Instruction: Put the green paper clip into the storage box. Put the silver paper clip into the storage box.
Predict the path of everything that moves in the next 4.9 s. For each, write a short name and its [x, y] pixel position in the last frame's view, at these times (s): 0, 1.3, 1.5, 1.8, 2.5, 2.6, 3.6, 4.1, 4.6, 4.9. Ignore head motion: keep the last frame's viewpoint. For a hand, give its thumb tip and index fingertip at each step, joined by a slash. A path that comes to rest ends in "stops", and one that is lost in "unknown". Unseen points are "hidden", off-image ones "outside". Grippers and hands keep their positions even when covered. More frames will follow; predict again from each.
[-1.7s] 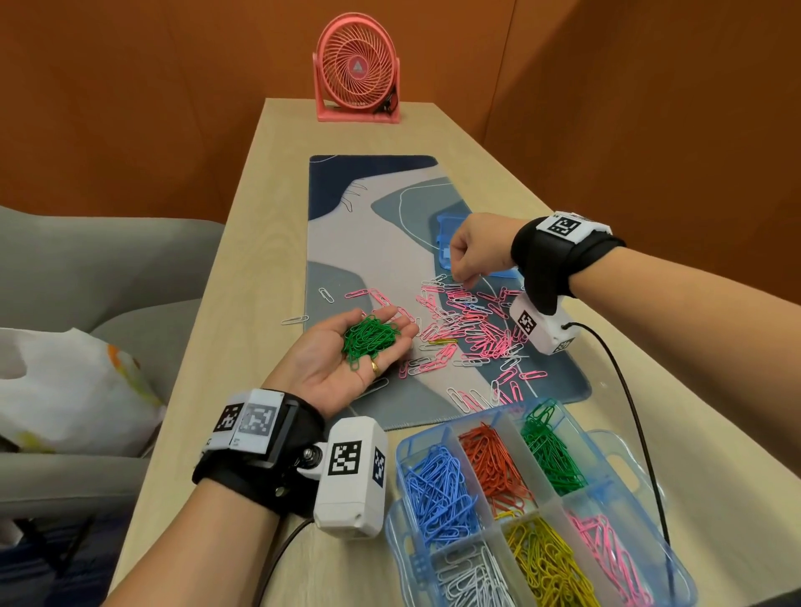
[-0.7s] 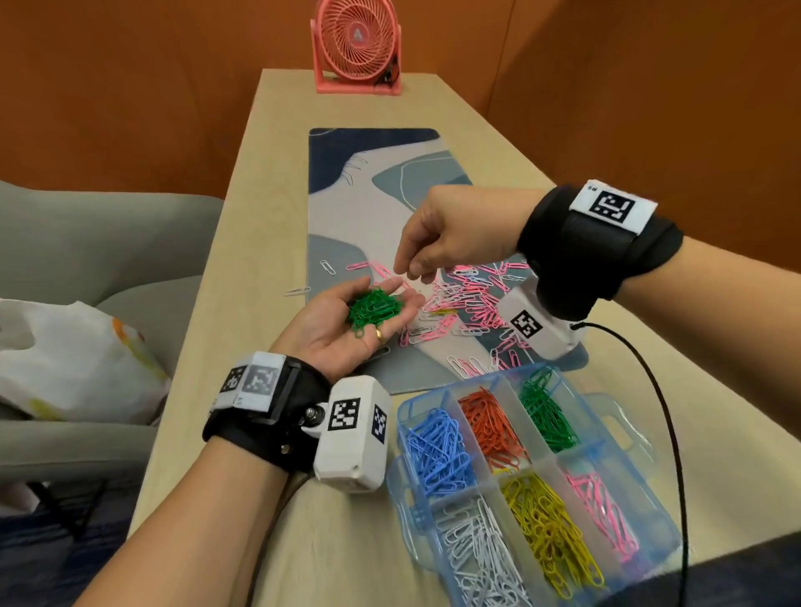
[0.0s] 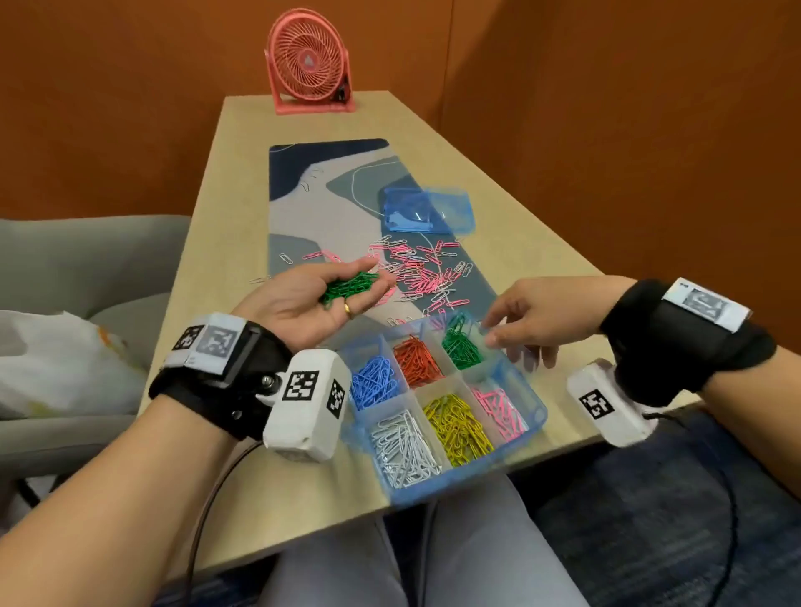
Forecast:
bunch of green paper clips: [349, 287] [438, 339] stops
green paper clip: hidden hidden [479, 311] [474, 312] [451, 323] [447, 336] hidden hidden hidden hidden
bunch of silver paper clips: hidden hidden hidden hidden [317, 325] [313, 328] [300, 261] [283, 267] [291, 284] [286, 286]
left hand: [367, 265]/[386, 262] [436, 293]/[431, 315] [431, 283]/[432, 308] [417, 250]/[431, 273] [341, 318]/[336, 316] [340, 330]/[335, 319] [310, 250]/[313, 237] [278, 235]/[301, 242] [277, 250]/[313, 260] [277, 254]/[306, 260]
right hand: [484, 340]/[479, 337] [466, 342]/[464, 344] [498, 300]/[488, 310] [487, 313]/[487, 313] [459, 327]/[450, 323] [452, 343]/[446, 338] [351, 288]/[342, 290] [341, 297]/[343, 296] [302, 256]/[296, 259] [341, 289]/[339, 283]

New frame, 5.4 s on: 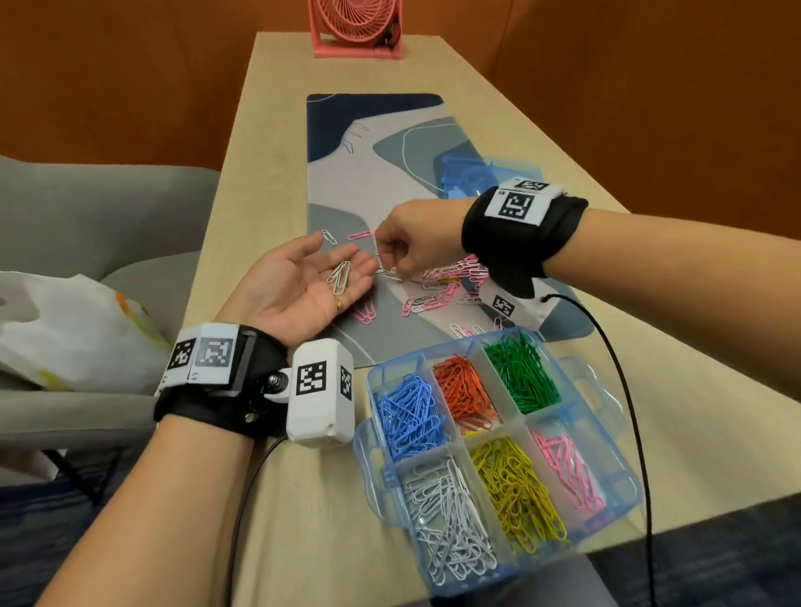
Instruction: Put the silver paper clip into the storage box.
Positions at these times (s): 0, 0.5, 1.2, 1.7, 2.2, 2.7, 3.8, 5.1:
bunch of silver paper clips: [339, 278] [344, 283] [317, 274] [317, 274] [325, 274] [311, 272] [271, 268] [275, 266]
left hand: [327, 236]/[365, 249] [331, 243]/[375, 259] [304, 249]/[337, 245] [306, 245]/[339, 245] [313, 244]/[351, 247] [298, 240]/[330, 240] [252, 235]/[290, 234] [258, 245]/[291, 235]
right hand: [399, 268]/[389, 268] [367, 248]/[351, 249] [384, 265]/[384, 268] [390, 265]/[383, 260] [354, 231]/[341, 236] [385, 248]/[386, 249] [364, 260]/[364, 255] [335, 215]/[335, 227]

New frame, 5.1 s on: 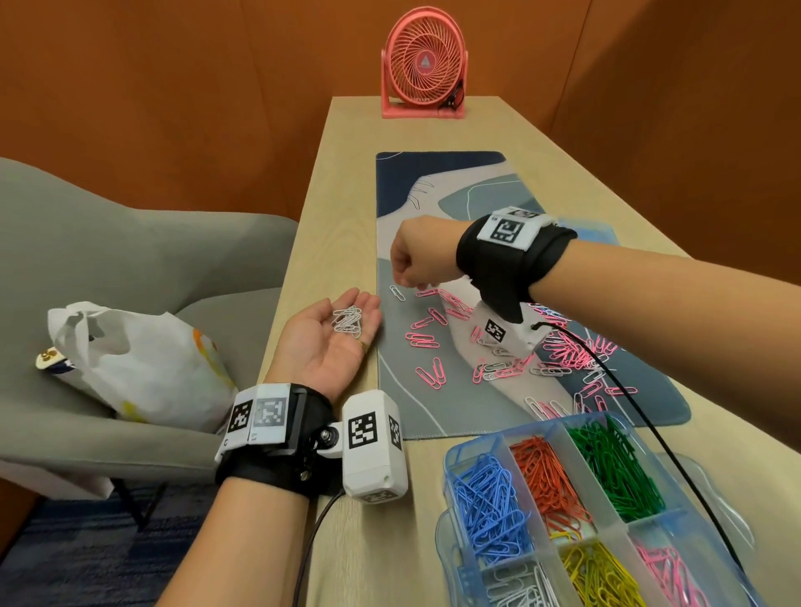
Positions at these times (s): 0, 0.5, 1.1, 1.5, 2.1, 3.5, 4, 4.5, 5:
bunch of silver paper clips: [347, 320] [327, 317] [320, 318] [352, 316] [416, 338] [419, 341] [419, 341] stops
silver paper clip: hidden [369, 317] [359, 321] [362, 293] hidden hidden hidden hidden hidden
silver paper clip: hidden hidden hidden hidden hidden [486, 378] [487, 381] [439, 320] hidden
left hand: [333, 299]/[365, 292] [312, 293]/[342, 284] [307, 293]/[335, 285] [342, 291]/[373, 282] [422, 317]/[444, 310] [416, 317]/[449, 319] [413, 314]/[448, 318] [417, 316]/[455, 325] [415, 319]/[450, 318]
right hand: [407, 272]/[404, 284] [400, 291]/[397, 296] [373, 317]/[370, 315] [377, 297]/[369, 292] [493, 348]/[486, 347] [495, 377]/[486, 367] [490, 379]/[485, 368] [449, 317]/[444, 321] [497, 328]/[497, 329]

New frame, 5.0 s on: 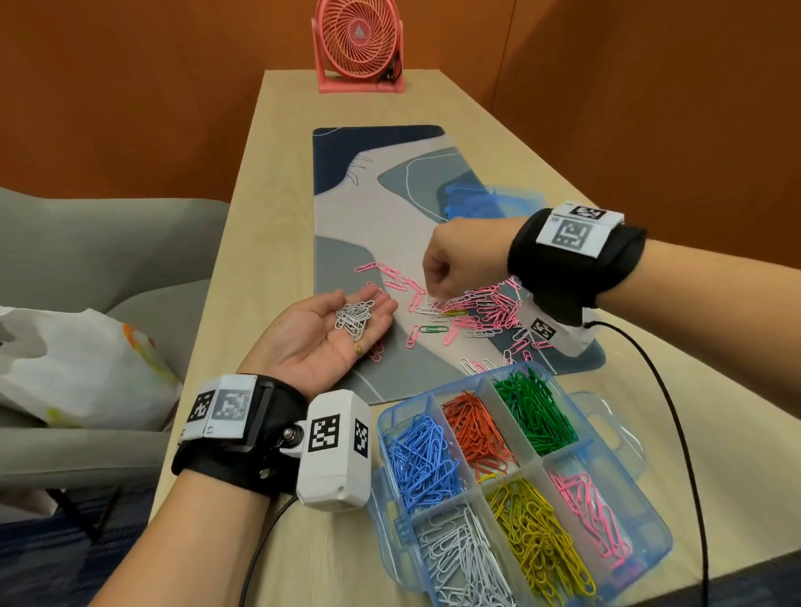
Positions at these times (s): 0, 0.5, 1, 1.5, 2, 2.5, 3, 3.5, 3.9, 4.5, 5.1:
bunch of silver paper clips: [353, 319] [355, 317] [354, 317] [358, 319] [360, 317] [359, 317] [361, 319] [373, 326] [365, 320] stops
left hand: [350, 293]/[386, 289] [352, 293]/[386, 289] [349, 292]/[386, 290] [354, 291]/[390, 293] [357, 296]/[391, 292] [359, 294]/[392, 291] [356, 292]/[391, 293] [370, 297]/[407, 304] [353, 293]/[390, 295] stops
right hand: [432, 296]/[432, 296] [443, 279]/[433, 279] [433, 299]/[427, 295] [412, 280]/[401, 280] [447, 304]/[435, 311] [476, 333]/[469, 325] [480, 329]/[474, 327] [370, 299]/[391, 303] [457, 354]/[456, 343] [478, 347]/[471, 341] [479, 345]/[469, 343]

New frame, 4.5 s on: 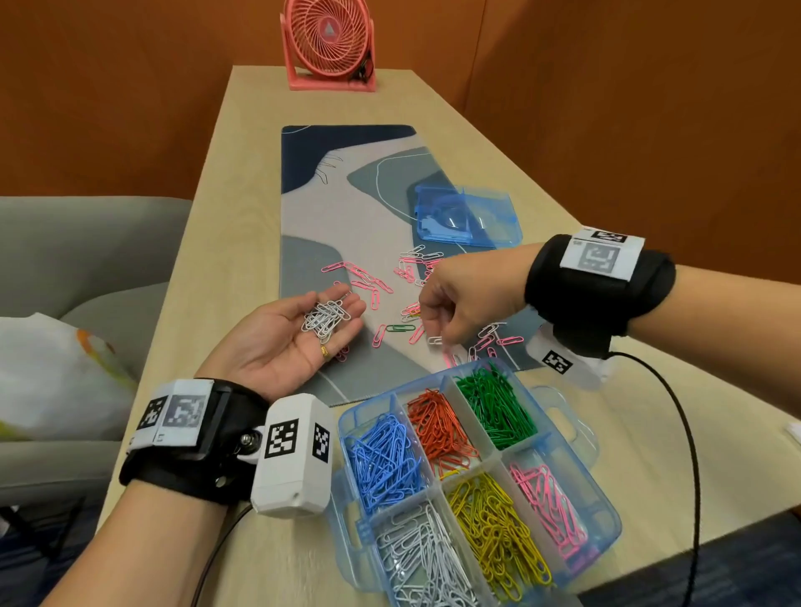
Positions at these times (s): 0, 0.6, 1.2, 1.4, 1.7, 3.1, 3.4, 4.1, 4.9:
right hand: [443, 345]/[436, 339] [445, 343]/[435, 341] [457, 356]/[445, 352] [447, 350]/[441, 345] [445, 356]/[429, 347] [440, 279]/[430, 283] [450, 300]/[447, 299] [428, 298]/[418, 296] [388, 280]/[373, 276]

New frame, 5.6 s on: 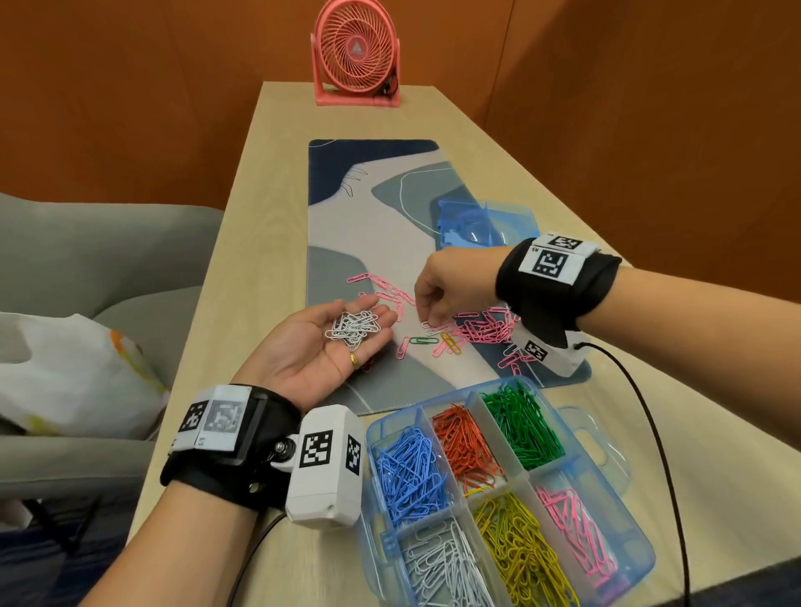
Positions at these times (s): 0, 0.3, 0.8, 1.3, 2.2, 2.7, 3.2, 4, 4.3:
right hand: [428, 318]/[421, 318] [427, 305]/[432, 310] [429, 310]/[429, 316] [441, 319]/[426, 322] [436, 316]/[424, 315] [440, 335]/[426, 333] [444, 324]/[428, 331] [451, 306]/[441, 306] [520, 329]/[507, 331]

